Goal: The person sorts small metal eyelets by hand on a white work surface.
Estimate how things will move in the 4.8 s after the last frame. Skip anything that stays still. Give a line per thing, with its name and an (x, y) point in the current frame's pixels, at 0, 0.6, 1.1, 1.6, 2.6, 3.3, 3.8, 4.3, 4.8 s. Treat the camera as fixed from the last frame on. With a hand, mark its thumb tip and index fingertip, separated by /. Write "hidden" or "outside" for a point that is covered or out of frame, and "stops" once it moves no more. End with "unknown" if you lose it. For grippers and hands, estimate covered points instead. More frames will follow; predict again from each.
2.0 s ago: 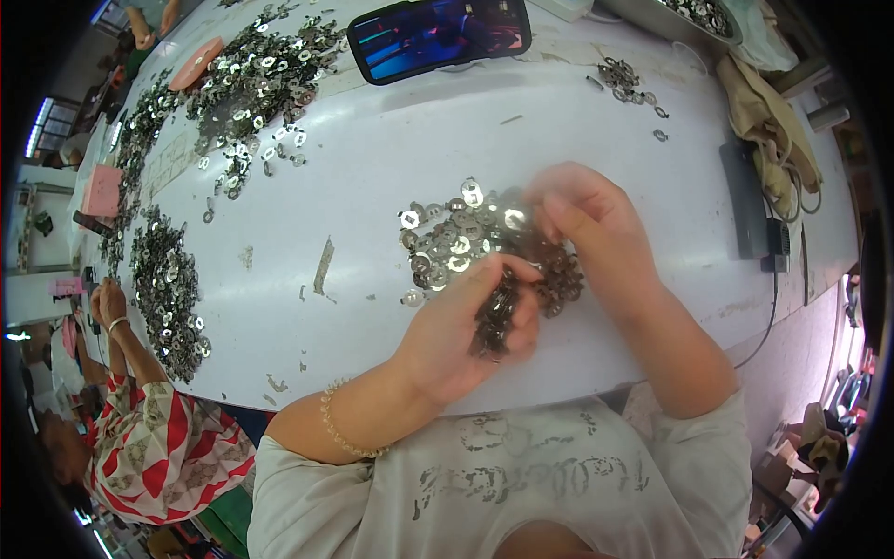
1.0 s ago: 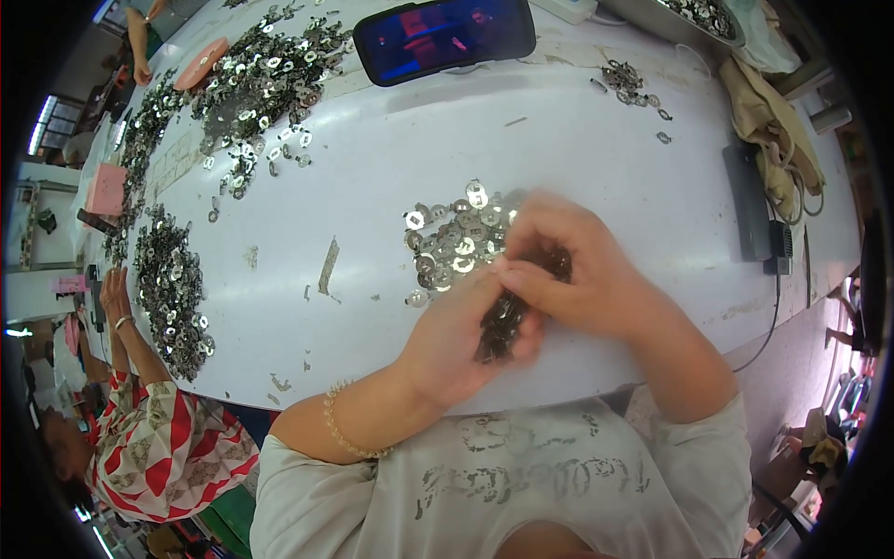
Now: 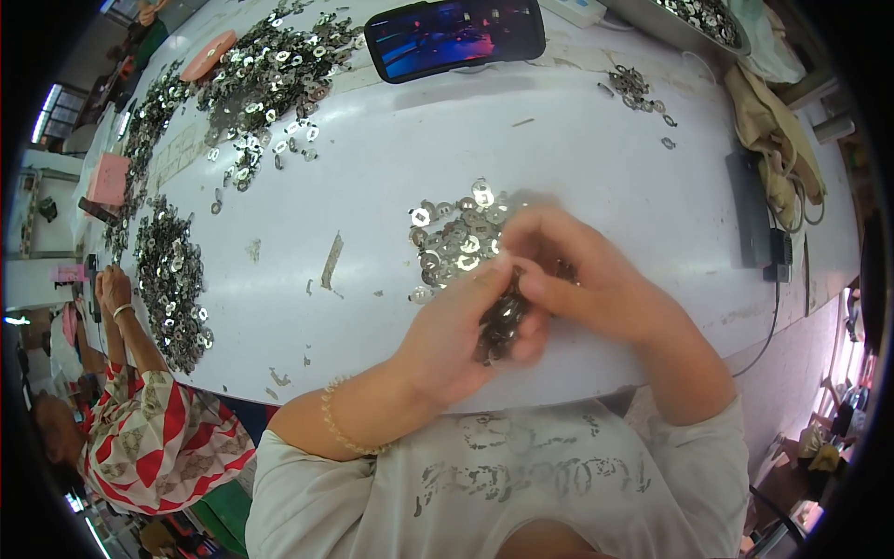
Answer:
left hand: (500, 256)/(532, 287) (488, 246)/(523, 285) (497, 251)/(532, 281) (496, 253)/(529, 266) (494, 248)/(523, 271) (489, 251)/(516, 274) (489, 247)/(525, 275) (511, 260)/(535, 284) (512, 260)/(538, 284)
right hand: (519, 276)/(514, 261) (521, 321)/(512, 271) (513, 359)/(502, 296) (516, 348)/(510, 320) (568, 207)/(568, 216) (606, 178)/(584, 196) (527, 305)/(515, 281) (526, 301)/(523, 293) (525, 310)/(527, 298)

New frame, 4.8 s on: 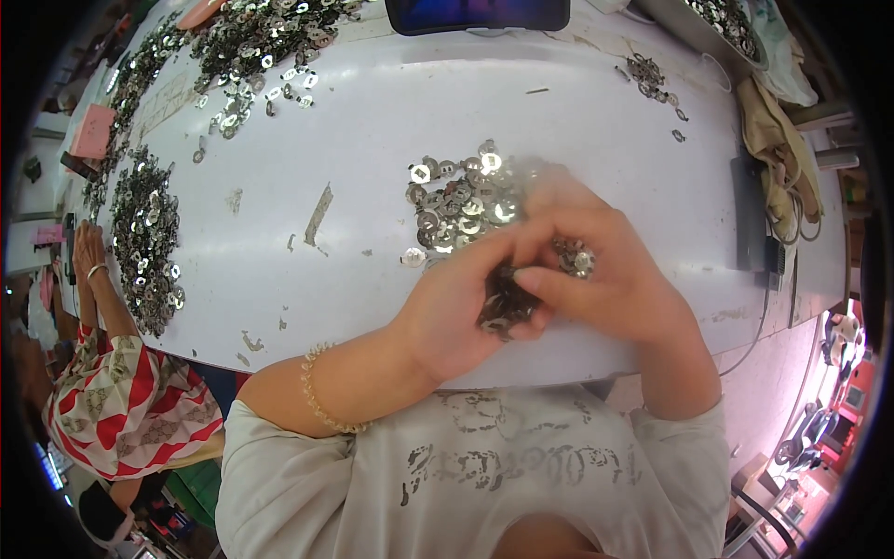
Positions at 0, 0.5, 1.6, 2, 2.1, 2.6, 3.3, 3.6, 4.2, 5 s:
handful of silver metal eyelets: (506, 299) (516, 292) (512, 283) (513, 293) (513, 293) (513, 293) (509, 294) (514, 305) (529, 324) (520, 297)
left hand: (516, 227)/(542, 254) (516, 224)/(551, 251) (499, 207)/(545, 242) (502, 208)/(541, 250) (506, 210)/(545, 250) (512, 212)/(547, 255) (498, 199)/(551, 245) (493, 202)/(554, 255) (549, 248)/(565, 303) (547, 291)/(571, 252)
right hand: (528, 281)/(531, 268) (549, 231)/(546, 239) (582, 198)/(548, 215) (588, 173)/(536, 190) (591, 175)/(537, 194) (598, 155)/(565, 175) (536, 268)/(521, 227) (543, 282)/(529, 248) (540, 277)/(504, 260) (547, 236)/(541, 236)

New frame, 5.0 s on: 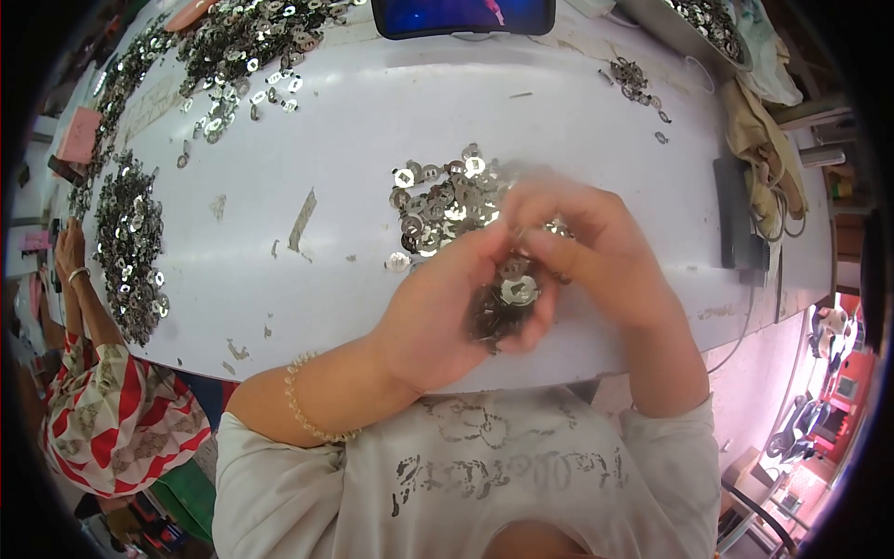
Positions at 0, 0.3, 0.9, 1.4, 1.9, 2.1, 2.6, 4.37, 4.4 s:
handful of silver metal eyelets: (506, 300) (505, 296) (497, 295) (494, 307) (492, 307) (491, 305) (486, 299) (486, 272) (486, 273)
left hand: (533, 293)/(556, 255) (498, 226)/(552, 253) (475, 201)/(545, 238) (485, 206)/(557, 250) (480, 204)/(552, 232) (477, 205)/(548, 238) (469, 206)/(533, 231) (476, 214)/(536, 202) (477, 213)/(538, 203)
right hand: (532, 239)/(526, 239) (556, 204)/(533, 214) (551, 279)/(522, 225) (528, 267)/(510, 248) (531, 262)/(512, 243) (530, 258)/(515, 238) (573, 215)/(552, 190) (566, 191)/(548, 211) (569, 187)/(549, 208)

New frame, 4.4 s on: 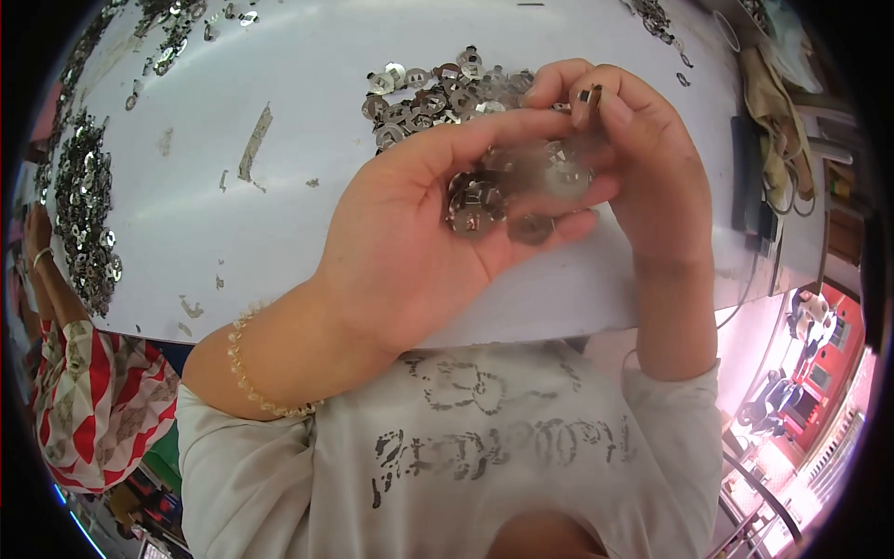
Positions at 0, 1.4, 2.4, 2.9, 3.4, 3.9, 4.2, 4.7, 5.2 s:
handful of silver metal eyelets: (489, 198) (487, 198) (488, 205) (496, 209) (504, 223) (505, 219) (496, 220) (471, 195) (462, 182)
left hand: (482, 118)/(560, 116) (456, 100)/(555, 83) (452, 89)/(562, 109) (434, 74)/(581, 116) (460, 78)/(589, 156) (444, 75)/(586, 142) (427, 75)/(577, 116) (390, 75)/(529, 94) (395, 74)/(513, 92)
right hand: (608, 97)/(575, 123) (595, 210)/(562, 147) (599, 140)/(578, 117) (575, 176)/(552, 138) (579, 193)/(526, 158) (579, 172)/(543, 149) (588, 149)/(581, 128) (544, 230)/(523, 173) (549, 208)/(529, 164)

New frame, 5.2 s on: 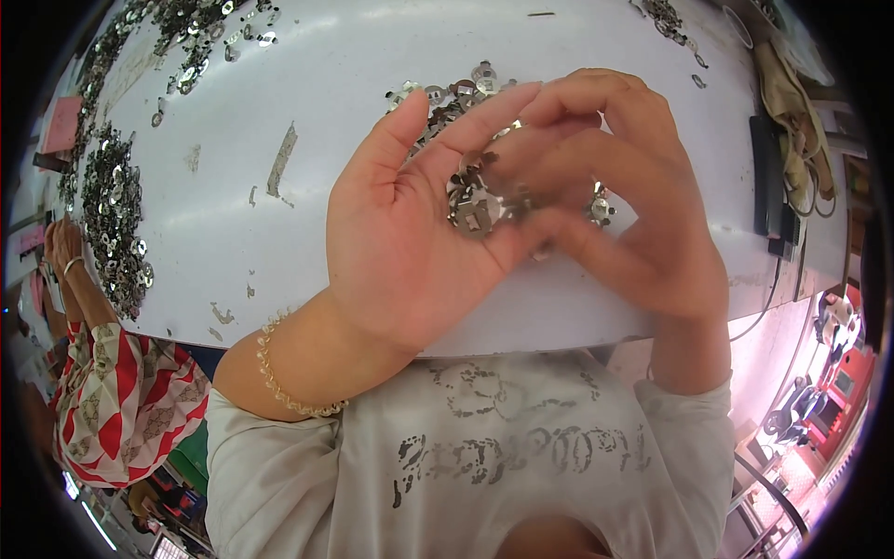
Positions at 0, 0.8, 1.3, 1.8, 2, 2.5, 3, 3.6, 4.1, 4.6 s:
handful of silver metal eyelets: (479, 197) (481, 193) (485, 195) (481, 191) (484, 193) (480, 189) (475, 176) (466, 176) (472, 168) (470, 156)
left hand: (408, 96)/(526, 105) (411, 86)/(526, 95) (413, 88)/(538, 92) (392, 91)/(525, 91) (376, 96)/(528, 86) (369, 88)/(521, 90) (355, 80)/(514, 74) (346, 79)/(508, 78) (351, 83)/(509, 74) (323, 84)/(505, 72)
right hand: (564, 220)/(542, 178) (581, 186)/(577, 158) (585, 164)/(579, 152) (543, 231)/(524, 156) (536, 240)/(520, 170) (539, 231)/(533, 188) (547, 222)/(545, 196) (547, 218)/(543, 159) (552, 229)/(519, 178) (549, 233)/(529, 185)

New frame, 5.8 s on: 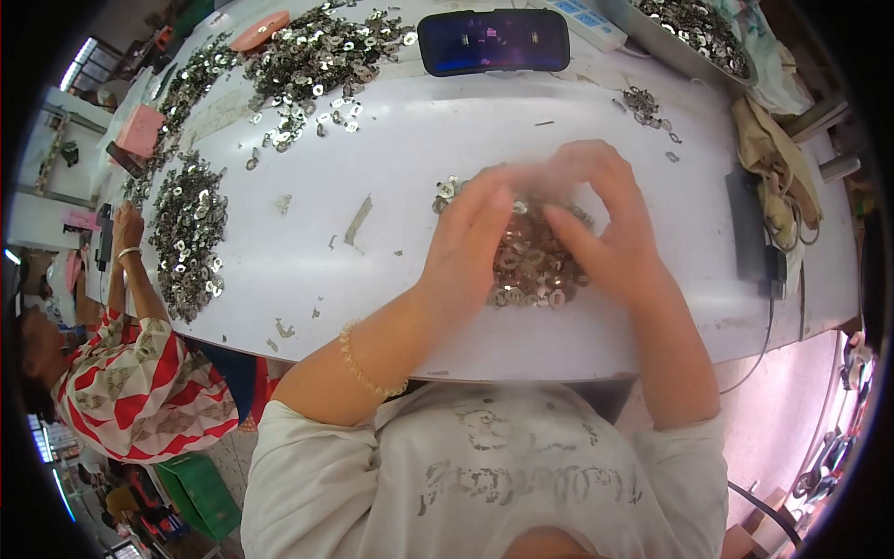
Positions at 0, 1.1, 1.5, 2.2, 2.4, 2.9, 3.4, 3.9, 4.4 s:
handful of silver metal eyelets: hidden hidden hidden hidden (298, 86) (299, 73) (283, 68) stops
left hand: (504, 188)/(538, 173) (354, 92)/(290, 75) (331, 84)/(295, 75) (316, 119)/(269, 99) (333, 93)/(277, 76) (323, 79)/(292, 66) (299, 65)/(284, 69) (287, 61)/(277, 72) (289, 63)/(278, 72)
right hand: (553, 214)/(560, 185) (576, 168)/(561, 156) (552, 181)/(544, 169) (558, 180)/(549, 169) (559, 180)/(549, 170) (557, 187)/(548, 173) stops

